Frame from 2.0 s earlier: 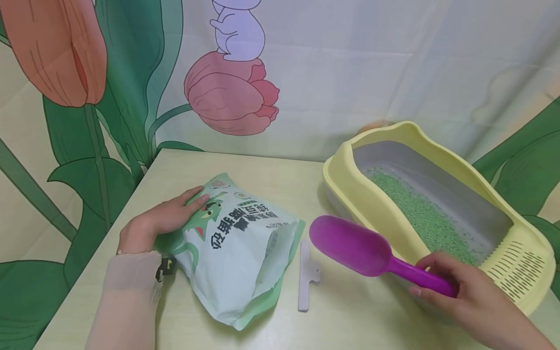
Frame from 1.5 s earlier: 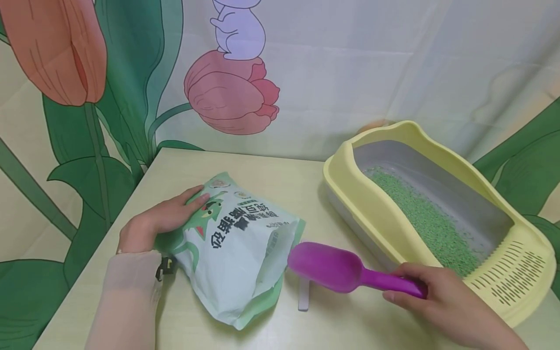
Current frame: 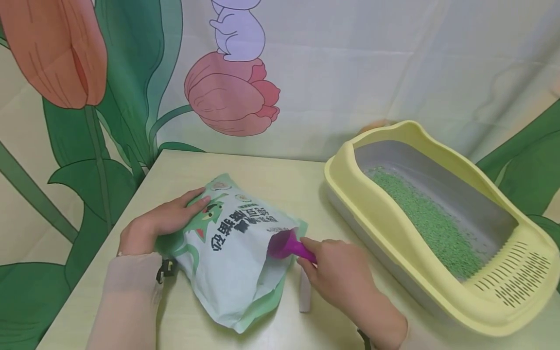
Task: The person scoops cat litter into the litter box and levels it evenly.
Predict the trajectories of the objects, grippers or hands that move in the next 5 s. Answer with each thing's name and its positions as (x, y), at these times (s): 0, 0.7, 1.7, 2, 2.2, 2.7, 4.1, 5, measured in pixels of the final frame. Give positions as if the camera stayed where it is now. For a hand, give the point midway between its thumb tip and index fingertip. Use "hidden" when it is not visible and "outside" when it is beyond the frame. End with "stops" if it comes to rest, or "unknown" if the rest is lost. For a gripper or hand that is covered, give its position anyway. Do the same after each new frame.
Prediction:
purple plastic scoop: (288, 245) (278, 242) (273, 253) (273, 250) (273, 250) (275, 254) (272, 261) (278, 259)
right hand: (291, 243) (272, 241) (263, 247) (265, 249) (265, 250) (264, 253) (258, 258) (274, 261)

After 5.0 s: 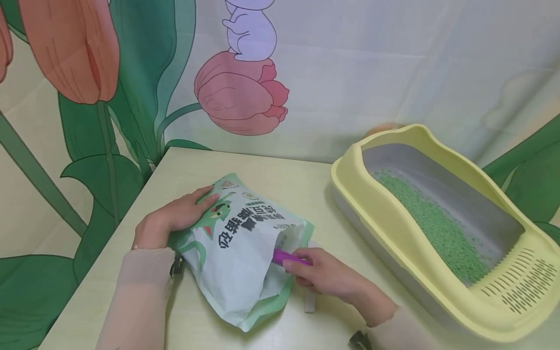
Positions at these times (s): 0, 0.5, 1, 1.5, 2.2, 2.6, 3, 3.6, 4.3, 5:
purple plastic scoop: (283, 258) (292, 253) (301, 253) (300, 249) (304, 257) (314, 263) (323, 268) (335, 270) (357, 261) (410, 215)
right hand: (280, 260) (302, 262) (313, 265) (307, 264) (316, 272) (328, 281) (342, 289) (356, 296) (378, 292) (423, 261)

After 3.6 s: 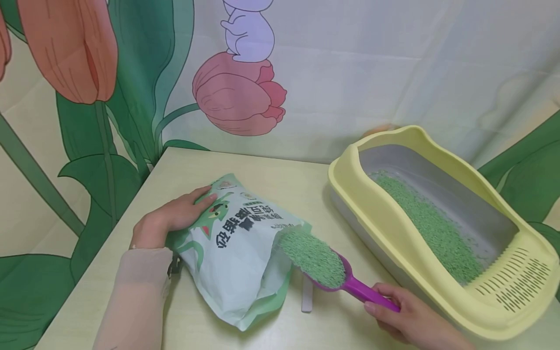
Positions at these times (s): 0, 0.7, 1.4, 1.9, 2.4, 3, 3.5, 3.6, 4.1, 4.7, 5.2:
purple plastic scoop: (333, 269) (354, 261) (406, 215) (442, 191) (447, 188) (454, 185) (459, 180) (462, 180) (473, 178) (496, 181) (510, 179)
right hand: (353, 295) (375, 291) (419, 260) (445, 237) (445, 215) (444, 206) (450, 205) (452, 206) (460, 207) (475, 208) (486, 208)

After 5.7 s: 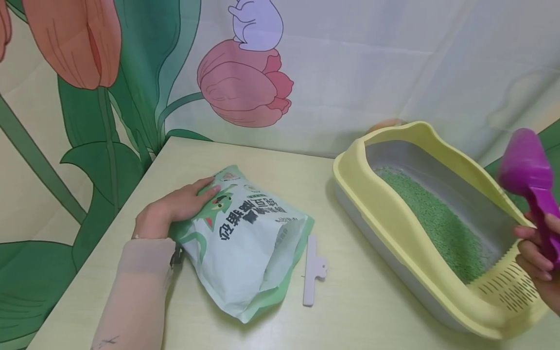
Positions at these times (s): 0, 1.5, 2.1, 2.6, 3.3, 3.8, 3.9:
purple plastic scoop: (533, 179) (544, 196) (467, 207) (392, 262) (311, 282) (288, 253) hidden
right hand: (500, 211) (509, 221) (465, 241) (409, 273) (325, 271) (290, 248) unknown

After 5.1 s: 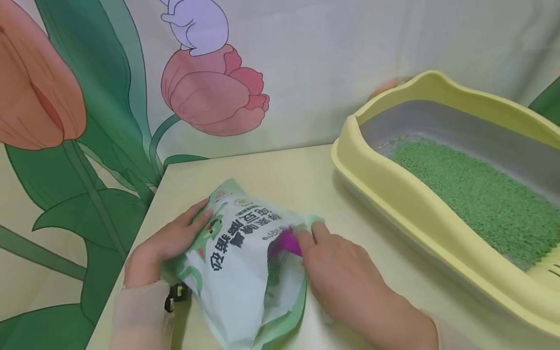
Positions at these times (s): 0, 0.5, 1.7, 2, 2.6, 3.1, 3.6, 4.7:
purple plastic scoop: (287, 243) (287, 238) (277, 271) (281, 272) (282, 272) (288, 255) (288, 248) (292, 255)
right hand: (297, 244) (296, 233) (269, 267) (267, 268) (272, 264) (290, 252) (292, 249) (308, 258)

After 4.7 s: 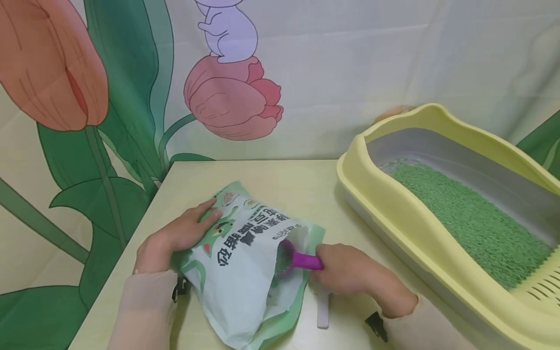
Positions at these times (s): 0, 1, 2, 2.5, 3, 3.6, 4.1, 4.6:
purple plastic scoop: (293, 259) (298, 253) (303, 247) (312, 253) (337, 265) (380, 263) (422, 231) (466, 198)
right hand: (307, 263) (310, 259) (315, 256) (328, 267) (358, 282) (404, 288) (446, 262) (476, 232)

